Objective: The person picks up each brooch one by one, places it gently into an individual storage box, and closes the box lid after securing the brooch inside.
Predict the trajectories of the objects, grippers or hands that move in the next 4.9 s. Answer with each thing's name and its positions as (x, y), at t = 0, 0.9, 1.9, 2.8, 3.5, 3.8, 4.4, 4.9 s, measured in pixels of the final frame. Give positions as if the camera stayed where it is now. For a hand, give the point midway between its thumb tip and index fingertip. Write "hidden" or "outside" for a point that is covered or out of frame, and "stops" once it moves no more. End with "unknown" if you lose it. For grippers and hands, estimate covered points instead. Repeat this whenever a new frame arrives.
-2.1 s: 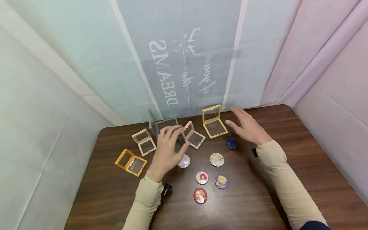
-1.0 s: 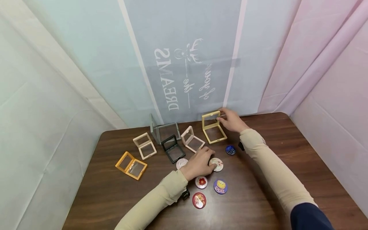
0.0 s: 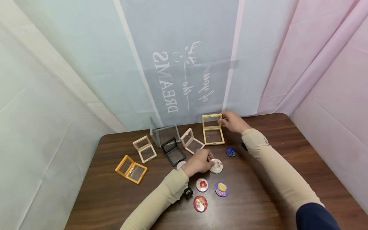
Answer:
yellow display box: (213, 130) (216, 133) (231, 147) (237, 162) (239, 164) stops
cream patterned round brooch: (216, 166) (212, 161) (219, 173) (220, 171) (228, 172) (232, 169) (237, 169) (238, 169)
left hand: (217, 164) (212, 158) (218, 170) (219, 169) (227, 168) (232, 166) (238, 164) (238, 165)
right hand: (222, 120) (227, 125) (244, 139) (252, 155) (253, 155) stops

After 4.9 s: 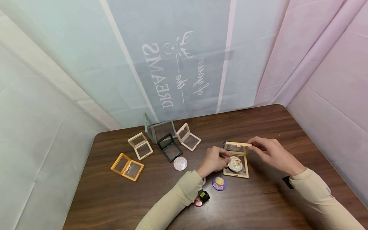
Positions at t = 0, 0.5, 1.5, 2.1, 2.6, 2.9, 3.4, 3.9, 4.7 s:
yellow display box: (236, 160) (237, 159) (238, 162) (241, 165) stops
left hand: (235, 160) (233, 161) (234, 164) (236, 168) stops
right hand: (253, 148) (254, 148) (257, 154) (259, 162) (258, 168) (258, 173) (256, 177) (255, 179) (254, 179)

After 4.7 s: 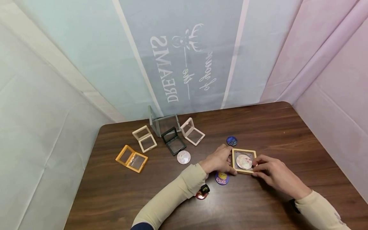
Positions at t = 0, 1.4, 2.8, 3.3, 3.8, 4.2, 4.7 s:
pale pink display box: (193, 132) (193, 132) (194, 133) (197, 134) (202, 138) (208, 142) (213, 144)
red round brooch with yellow flower: (201, 193) (201, 193) (201, 194) (202, 195) (208, 190) (218, 181) (226, 165)
left hand: (240, 165) (209, 139) (188, 134) (190, 135) (196, 137) (203, 140) (207, 142)
right hand: (257, 177) (245, 177) (202, 198) (207, 196) (212, 189) (222, 179) (230, 162)

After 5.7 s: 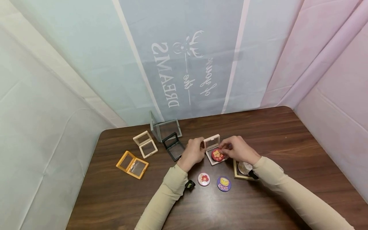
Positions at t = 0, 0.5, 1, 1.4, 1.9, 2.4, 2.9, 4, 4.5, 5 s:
left hand: (208, 150) (208, 151) (208, 151) (208, 151) (208, 151) (212, 154) (214, 158) stops
right hand: (223, 152) (223, 152) (222, 152) (222, 151) (222, 152) (222, 143) (220, 140) (226, 160) stops

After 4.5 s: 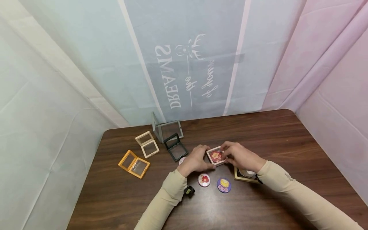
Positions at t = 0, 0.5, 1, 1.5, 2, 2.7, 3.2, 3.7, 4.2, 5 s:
black display box: (176, 148) (176, 148) (176, 148) (176, 148) (176, 148) (176, 147) (176, 147) (177, 146) (185, 143) (207, 134)
small dark blue round brooch: hidden hidden hidden hidden hidden (234, 147) (234, 148) (236, 148) (238, 147) (248, 146)
left hand: (216, 159) (217, 159) (217, 159) (216, 159) (199, 141) (174, 138) (170, 143) (171, 144) (180, 141) (202, 134)
right hand: (227, 163) (227, 163) (227, 163) (226, 164) (229, 156) (236, 148) (238, 149) (240, 146) (243, 145) (253, 143)

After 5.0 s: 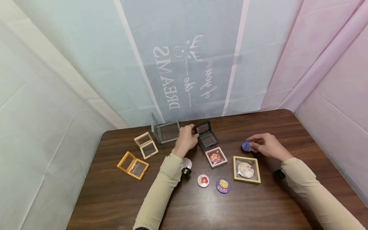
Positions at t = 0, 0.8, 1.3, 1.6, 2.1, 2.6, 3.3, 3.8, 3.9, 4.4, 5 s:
black display box: (206, 135) (220, 136) (226, 137) (229, 140) stops
small dark blue round brooch: (247, 146) (252, 143) (252, 143) (251, 143) (245, 142) (234, 143) (231, 144) stops
left hand: (201, 135) (217, 136) (222, 137) (225, 138) (226, 138) (226, 139) (226, 138) (226, 139) (225, 139) (226, 139) (228, 132)
right hand: (253, 144) (259, 142) (258, 141) (258, 141) (252, 140) (241, 142) (239, 143) (241, 143) (241, 143) (243, 147) (243, 150)

